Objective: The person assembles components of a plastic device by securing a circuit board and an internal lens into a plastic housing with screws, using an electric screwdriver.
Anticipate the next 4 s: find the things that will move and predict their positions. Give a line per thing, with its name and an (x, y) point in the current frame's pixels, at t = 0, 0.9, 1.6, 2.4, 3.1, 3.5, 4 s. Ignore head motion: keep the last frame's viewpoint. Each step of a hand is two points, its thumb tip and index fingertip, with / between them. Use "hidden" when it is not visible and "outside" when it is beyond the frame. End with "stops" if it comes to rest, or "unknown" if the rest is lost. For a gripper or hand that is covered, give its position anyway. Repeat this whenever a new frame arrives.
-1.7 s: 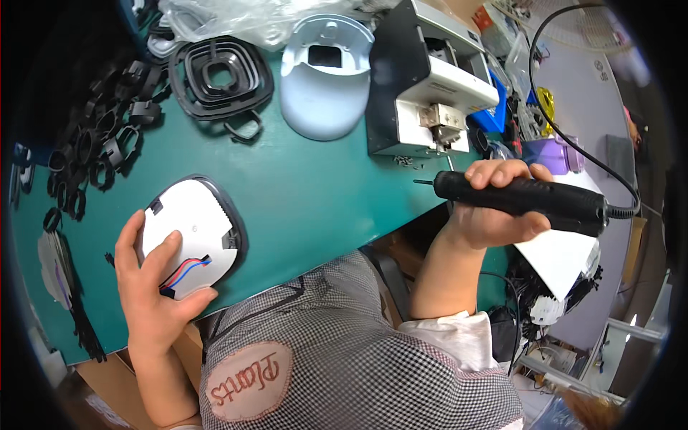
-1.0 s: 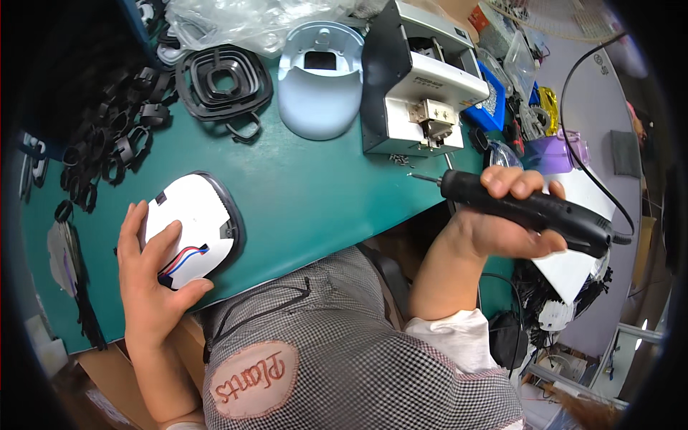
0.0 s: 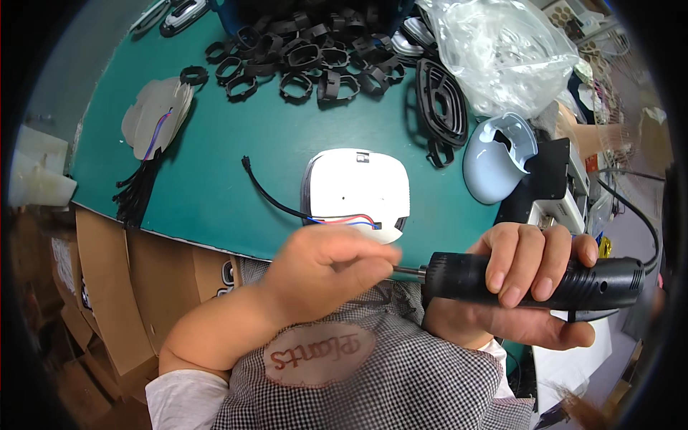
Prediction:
black electric screwdriver: (532, 281) (483, 186) (482, 183) (492, 179) (499, 179) (487, 176) (480, 179)
left hand: (378, 261)/(389, 247) (348, 250)/(343, 155) (341, 252)/(341, 153) (329, 237)/(343, 150) (330, 238)/(344, 149) (331, 233)/(348, 147) (342, 240)/(349, 150)
right hand: (589, 344)/(596, 243) (542, 274)/(525, 139) (538, 269)/(523, 134) (535, 275)/(517, 127) (543, 270)/(526, 129) stops

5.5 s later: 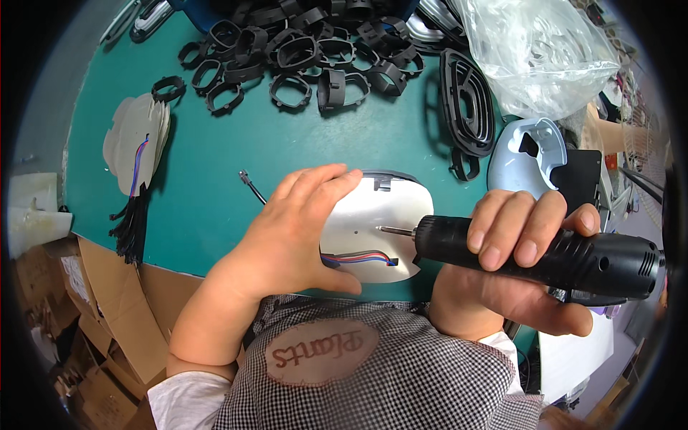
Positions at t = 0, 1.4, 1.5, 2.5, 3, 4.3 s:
black electric screwdriver: (534, 254) (531, 191) (532, 183) (531, 159) (518, 163) (519, 183)
plastic housing with wired white circuit board: (375, 226) (372, 238) (374, 238) (386, 248) (371, 247) (379, 232)
left hand: (347, 281)/(356, 176) (343, 282)/(347, 179) (345, 279)/(346, 180) (414, 304)/(395, 222) (353, 293)/(350, 203) (357, 291)/(351, 193)
right hand: (570, 349)/(593, 211) (609, 270)/(591, 158) (610, 251)/(585, 145) (597, 186)/(563, 140) (592, 184)/(551, 134) (593, 224)/(560, 149)

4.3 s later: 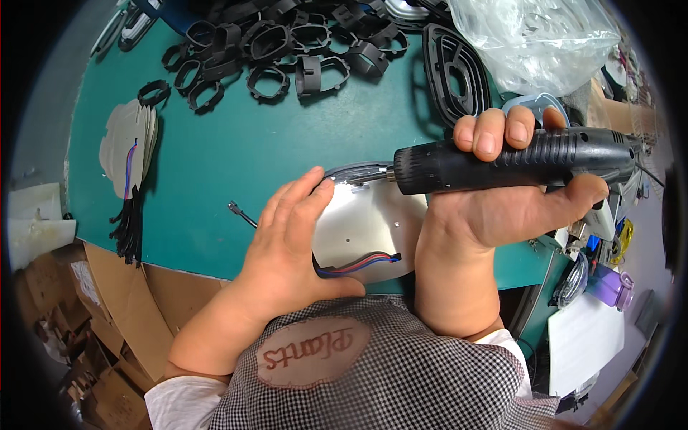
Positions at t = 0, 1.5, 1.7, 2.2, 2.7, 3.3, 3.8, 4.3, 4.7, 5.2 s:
black electric screwdriver: (514, 161) (510, 155) (509, 153) (520, 160) (545, 262) (504, 346) (484, 377) (520, 335) (574, 213) (493, 185)
left hand: (348, 285)/(332, 182) (353, 286)/(334, 180) (347, 281)/(334, 176) (343, 281)/(333, 176) (344, 282)/(332, 177) (348, 278)/(333, 175) (351, 278)/(334, 177) (350, 275)/(333, 176) (358, 285)/(326, 169) (363, 281)/(354, 225)
right hand: (603, 210)/(560, 118) (601, 194)/(553, 107) (599, 190)/(555, 102) (599, 196)/(560, 116) (570, 384)/(608, 204) outside/(476, 303) (442, 421)/(415, 292) (516, 383)/(490, 196) (611, 214)/(560, 145) (485, 139)/(474, 134)

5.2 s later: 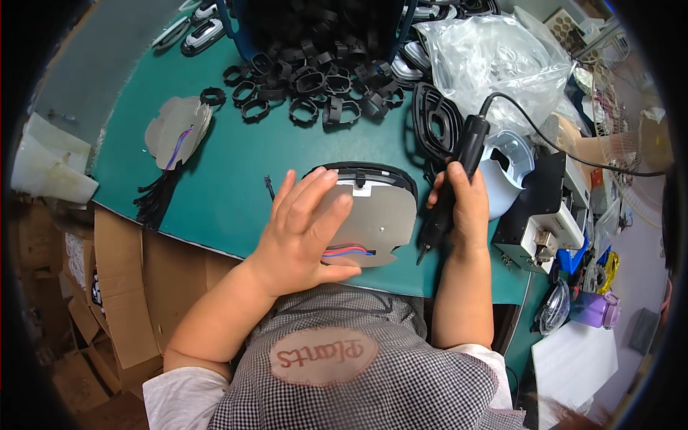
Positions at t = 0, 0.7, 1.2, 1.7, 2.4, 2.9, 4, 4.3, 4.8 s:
plastic housing with wired white circuit board: (361, 213) (342, 211) (203, 177) (161, 216) (136, 258) (172, 244) (195, 250) (193, 252) (212, 246)
left hand: (353, 267)/(354, 194) (333, 271)/(325, 217) (133, 204)/(204, 136) (128, 225)/(173, 179) (115, 277)/(136, 234) (131, 278)/(156, 227) (178, 297)/(174, 236) (142, 294)/(180, 231) (160, 270)/(202, 223)
right hand: (453, 161)/(448, 163) (444, 163)/(446, 166) (449, 167)/(461, 157) (453, 162)/(461, 153) (464, 154)/(479, 143) (309, 235)/(302, 190) (219, 257)/(193, 257) (208, 280)/(187, 267) (210, 260)/(203, 244)

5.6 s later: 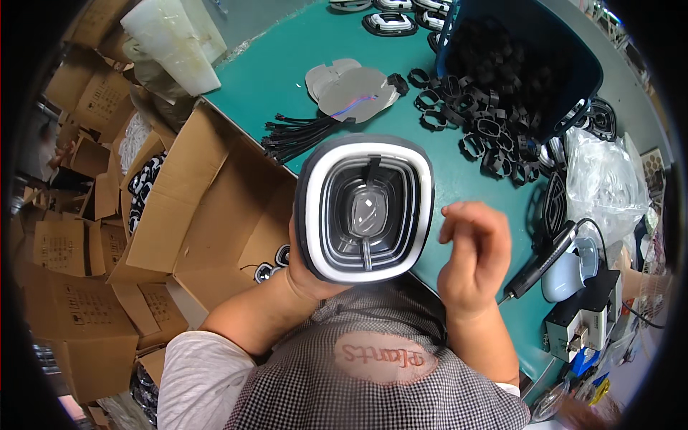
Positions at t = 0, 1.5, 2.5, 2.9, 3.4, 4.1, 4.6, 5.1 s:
plastic housing with wired white circuit board: (364, 209) (310, 194) (317, 259) (305, 273) stops
left hand: (334, 194)/(375, 186) (263, 179)/(295, 162) (307, 243)/(312, 261) (283, 243)/(278, 253) (252, 198)/(250, 200) (274, 240)/(272, 240) (285, 249)/(284, 250) (235, 208)/(240, 208)
right hand: (461, 223)/(453, 212) (443, 286)/(451, 276) (464, 229)/(466, 226) (460, 231)/(463, 227) (466, 218)/(466, 214) (483, 213)/(481, 209) (481, 216)/(479, 214) (551, 237)/(554, 230)

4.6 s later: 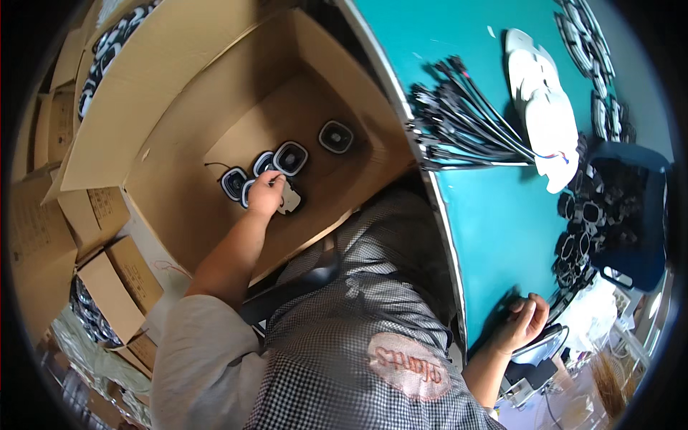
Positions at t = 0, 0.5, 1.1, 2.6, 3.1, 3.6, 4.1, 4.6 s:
black electric screwdriver: (536, 340) (528, 343) (531, 343) (534, 328) (532, 325) (544, 347) (547, 363) (546, 377)
black and white open plastic housing: (600, 116) (600, 116) (600, 116) (566, 38) (652, 229) (535, 317) (514, 314) (528, 332)
left hand: (281, 177)/(279, 174) (240, 119)/(246, 118) (283, 148)/(287, 147) (562, 40)/(557, 24) (664, 178)/(659, 197) (519, 325)/(532, 309) (489, 325)/(508, 314) (520, 330)/(543, 320)
right hand: (531, 302)/(531, 298) (550, 335)/(553, 329) (552, 340)/(559, 335) (544, 334)/(548, 308) (546, 328)/(551, 306) (553, 354)/(566, 329) (553, 373)/(571, 346) (550, 390)/(563, 364)

